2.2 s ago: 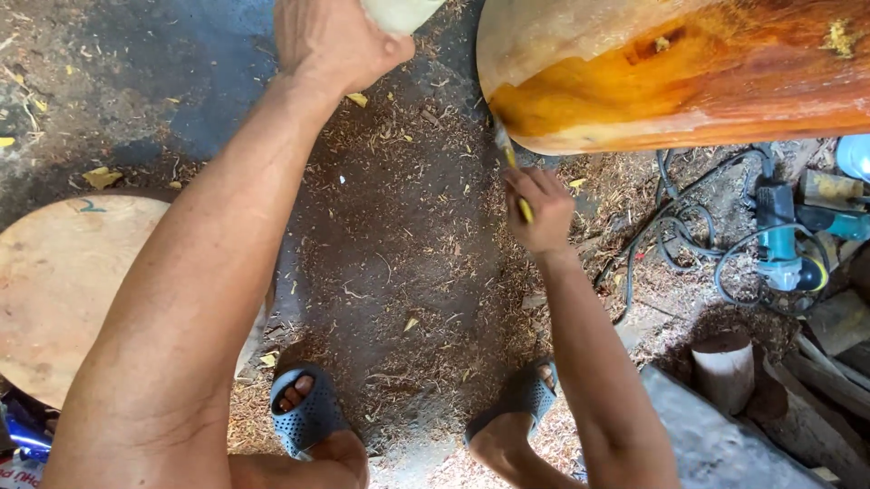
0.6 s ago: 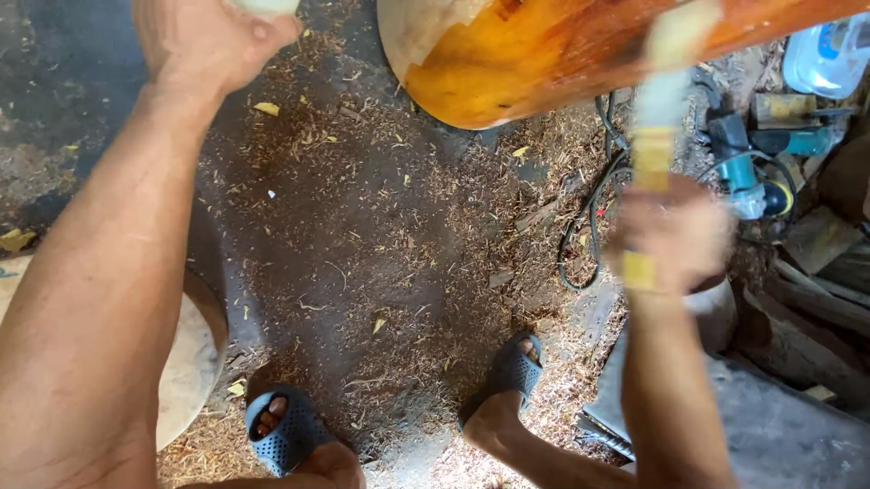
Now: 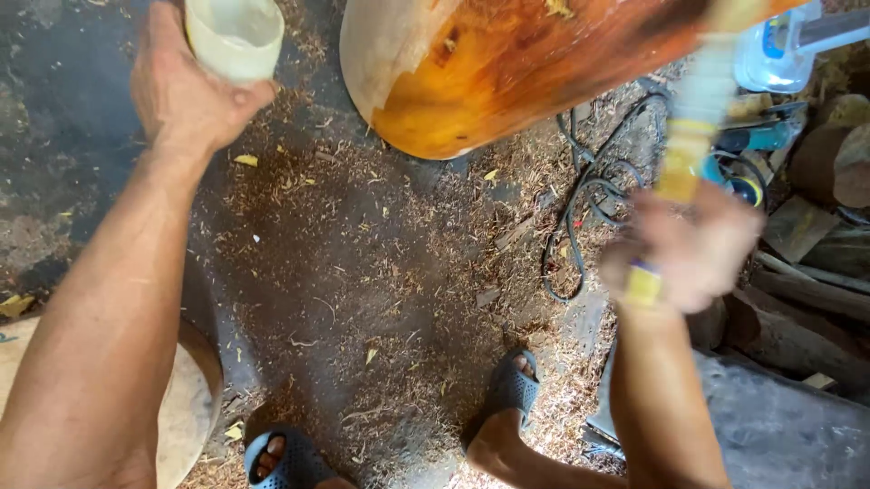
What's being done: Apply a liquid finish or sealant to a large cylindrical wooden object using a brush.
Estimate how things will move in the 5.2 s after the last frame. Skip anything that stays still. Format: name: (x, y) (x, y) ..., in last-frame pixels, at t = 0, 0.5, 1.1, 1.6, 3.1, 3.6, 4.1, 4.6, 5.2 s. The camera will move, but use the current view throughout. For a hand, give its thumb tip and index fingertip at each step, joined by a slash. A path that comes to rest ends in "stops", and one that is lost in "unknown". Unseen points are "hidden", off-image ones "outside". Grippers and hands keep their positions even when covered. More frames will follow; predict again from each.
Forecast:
white plastic cup: (234, 35) (262, 91) (302, 133) (472, 175) (330, 87) (389, 168) (416, 213) (393, 158) (291, 124)
yellow-handled paintbrush: (687, 147) (830, 161) (777, 184) (565, 203) (544, 175) (508, 218) (467, 247) (637, 165) (564, 180)
left hand: (254, 86)/(187, 9) (277, 133)/(226, 85) (310, 175)/(262, 109) (448, 218)/(443, 144) (328, 141)/(291, 59) (379, 189)/(374, 116) (402, 231)/(409, 170) (384, 201)/(359, 142) (300, 166)/(259, 108)
right hand: (629, 210)/(630, 215) (705, 205)/(707, 200) (725, 176)/(723, 181) (543, 221)/(530, 207) (543, 206)/(532, 202) (511, 251)/(503, 240) (459, 256)/(449, 245) (614, 198)/(614, 194) (535, 224)/(539, 225)

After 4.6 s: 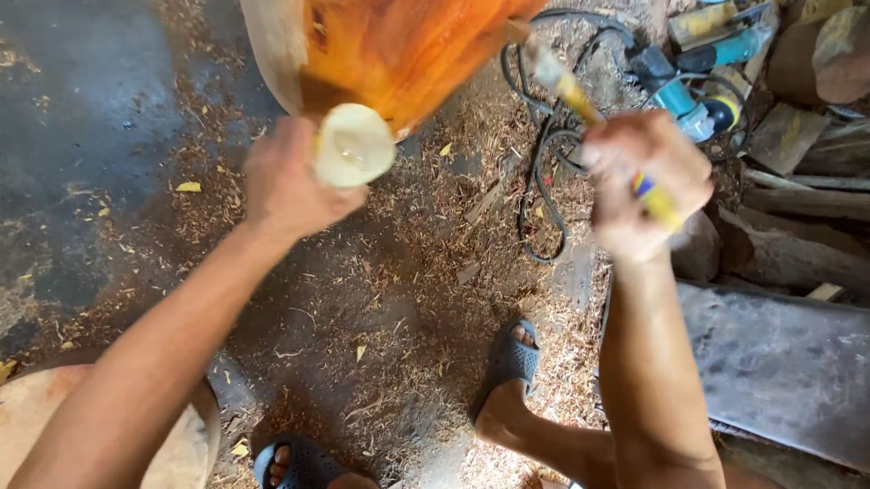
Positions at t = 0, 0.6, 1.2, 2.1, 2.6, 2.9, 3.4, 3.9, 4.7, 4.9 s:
white plastic cup: (353, 147) (245, 126) (230, 124) (207, 109) (208, 105) (216, 116) (233, 143) (237, 141) (243, 149) (242, 146)
yellow-handled paintbrush: (587, 115) (519, 144) (509, 152) (419, 192) (453, 197) (464, 205) (517, 206) (603, 119) (584, 145) (548, 153)
left hand: (352, 191)/(315, 135) (263, 168)/(208, 114) (249, 161)/(191, 111) (225, 151)/(187, 108) (232, 150)/(182, 99) (251, 161)/(188, 121) (270, 179)/(200, 131) (278, 176)/(208, 129) (281, 184)/(214, 129) (282, 181)/(215, 126)
right hand: (570, 154)/(567, 150) (497, 194)/(500, 194) (484, 184)/(484, 188) (421, 210)/(418, 215) (446, 206)/(440, 205) (483, 209)/(478, 201) (540, 207)/(529, 210) (636, 170)/(621, 168) (573, 173)/(570, 174) (536, 184)/(527, 185)

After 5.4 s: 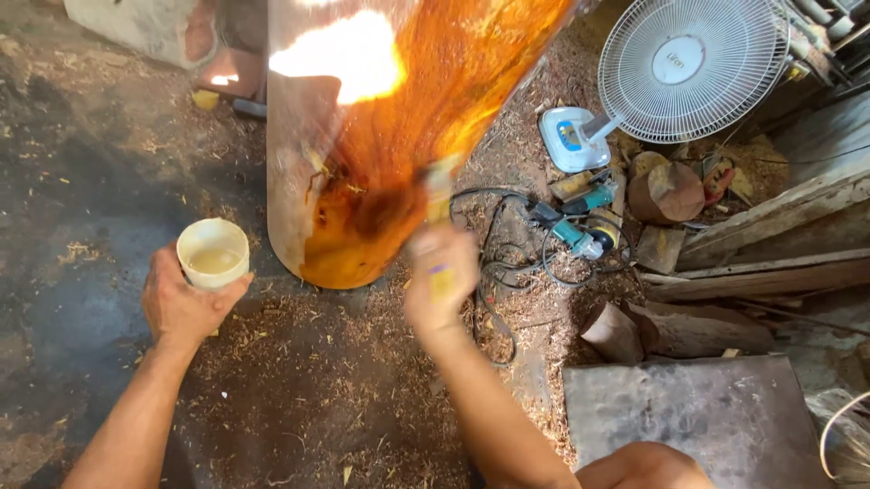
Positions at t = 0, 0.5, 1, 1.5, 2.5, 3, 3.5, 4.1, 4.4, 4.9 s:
white plastic cup: (213, 254) (185, 212) outside hidden outside outside outside outside outside outside
yellow-handled paintbrush: (438, 224) outside outside hidden hidden outside hidden outside outside outside
left hand: (246, 276)/(189, 249) (221, 239)/(155, 201) (94, 62)/outside unknown
right hand: (432, 242)/(430, 249) (542, 21)/(545, 11) outside unknown

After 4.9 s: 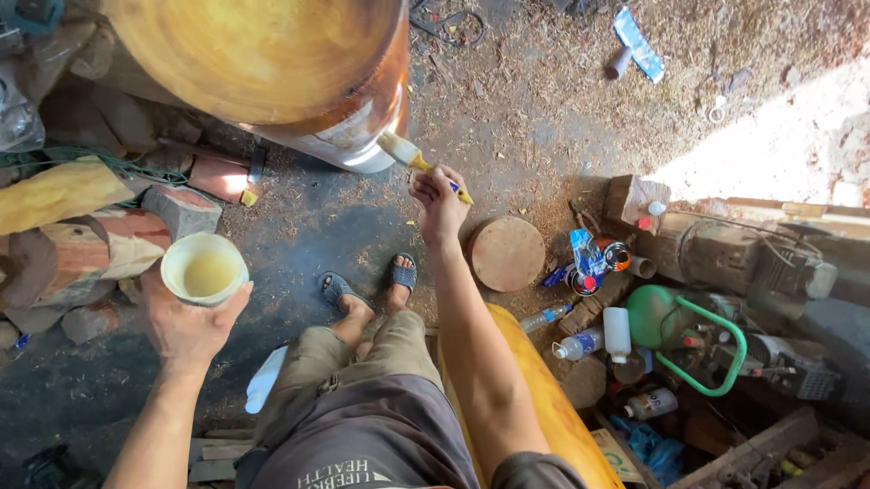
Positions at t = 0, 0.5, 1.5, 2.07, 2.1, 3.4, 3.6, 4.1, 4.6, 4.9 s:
white plastic cup: (205, 270) (205, 255) (255, 262) (257, 184) (254, 185) (267, 206) (265, 208) (267, 209) stops
yellow-handled paintbrush: (423, 166) (406, 175) (263, 290) (359, 228) (361, 233) (367, 226) (374, 235) (415, 256) (395, 213) (391, 223)
left hand: (249, 285)/(185, 256) (239, 279)/(184, 239) (266, 273)/(235, 228) (272, 208)/(243, 169) (270, 208)/(241, 170) (285, 221)/(260, 199) (283, 222)/(260, 200) (286, 224)/(261, 202) (286, 224)/(260, 203) (289, 227)/(267, 206)
right hand: (437, 171)/(436, 165) (425, 192)/(425, 185) (255, 286)/(266, 283) (370, 233)/(370, 242) (367, 236)/(367, 245) (375, 241)/(375, 239) (383, 238)/(381, 239) (397, 238)/(395, 235) (404, 228)/(401, 223) (401, 220)/(398, 224)

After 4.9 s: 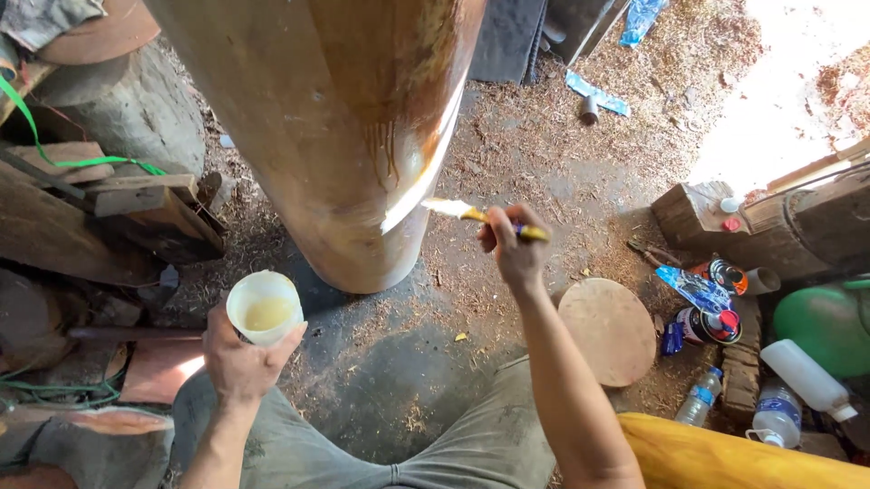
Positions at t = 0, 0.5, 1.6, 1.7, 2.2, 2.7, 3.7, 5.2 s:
white plastic cup: (265, 308) (285, 314) (288, 317) (290, 317) (293, 321) (307, 319) (394, 292) (356, 321)
yellow-handled paintbrush: (483, 217) (462, 174) (447, 244) (455, 211) (423, 271) (417, 256) (492, 291) (524, 70)
left hand: (303, 324)/(253, 296) (320, 332)/(274, 300) (324, 336)/(275, 303) (326, 335)/(275, 302) (329, 338)/(282, 303) (340, 335)/(302, 301) (406, 304)/(376, 273) (387, 340)/(343, 312)
right hand: (499, 200)/(493, 215) (481, 207)/(475, 211) (462, 244)/(457, 252) (473, 220)/(467, 227) (432, 272)/(426, 279) (422, 278)/(419, 273) (493, 279)/(486, 291) (534, 55)/(525, 83)

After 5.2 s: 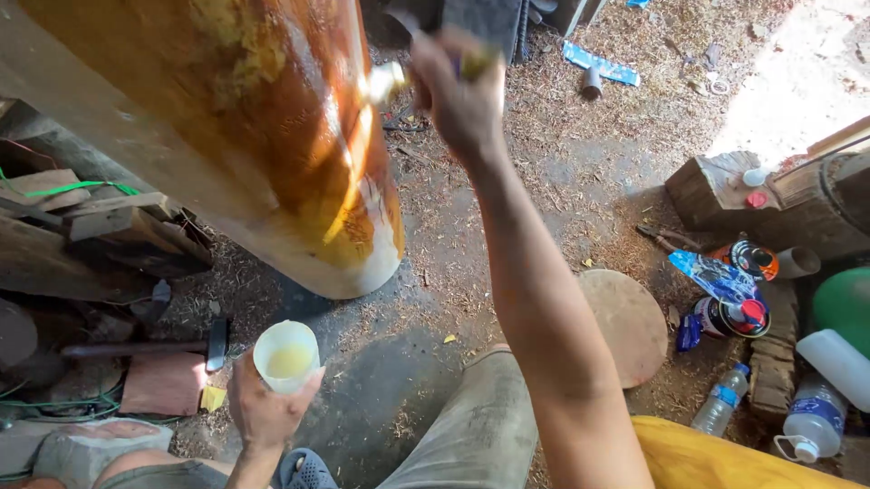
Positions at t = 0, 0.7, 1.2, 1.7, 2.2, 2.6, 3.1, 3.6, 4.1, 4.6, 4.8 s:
white plastic cup: (287, 356) (270, 360) (273, 360) (266, 367) (304, 335) (374, 258) (297, 315) (248, 351) (242, 367) (257, 371) (278, 363)
yellow-handled paintbrush: (419, 75) (418, 1) (408, 168) (424, 27) (427, 292) (394, 229) (517, 56) (598, 45) (393, 245) (398, 214) (422, 262)
left hand: (322, 373)/(272, 346) (305, 376)/(258, 347) (306, 375)/(262, 344) (300, 381)/(259, 353) (332, 350)/(289, 321) (390, 284)/(343, 248) (334, 344)/(267, 302) (296, 374)/(232, 340) (286, 386)/(223, 359) (301, 382)/(254, 352) (318, 376)/(281, 344)
right hand: (425, 56)/(424, 89) outside/(422, 12) (442, 160)/(436, 162) (425, 7)/(396, 32) (432, 263)/(423, 280) (376, 204)/(388, 229) (437, 86)/(430, 124) (426, 24)/(426, 41) (400, 233)/(395, 246) (429, 222)/(412, 221) (433, 256)/(425, 258)

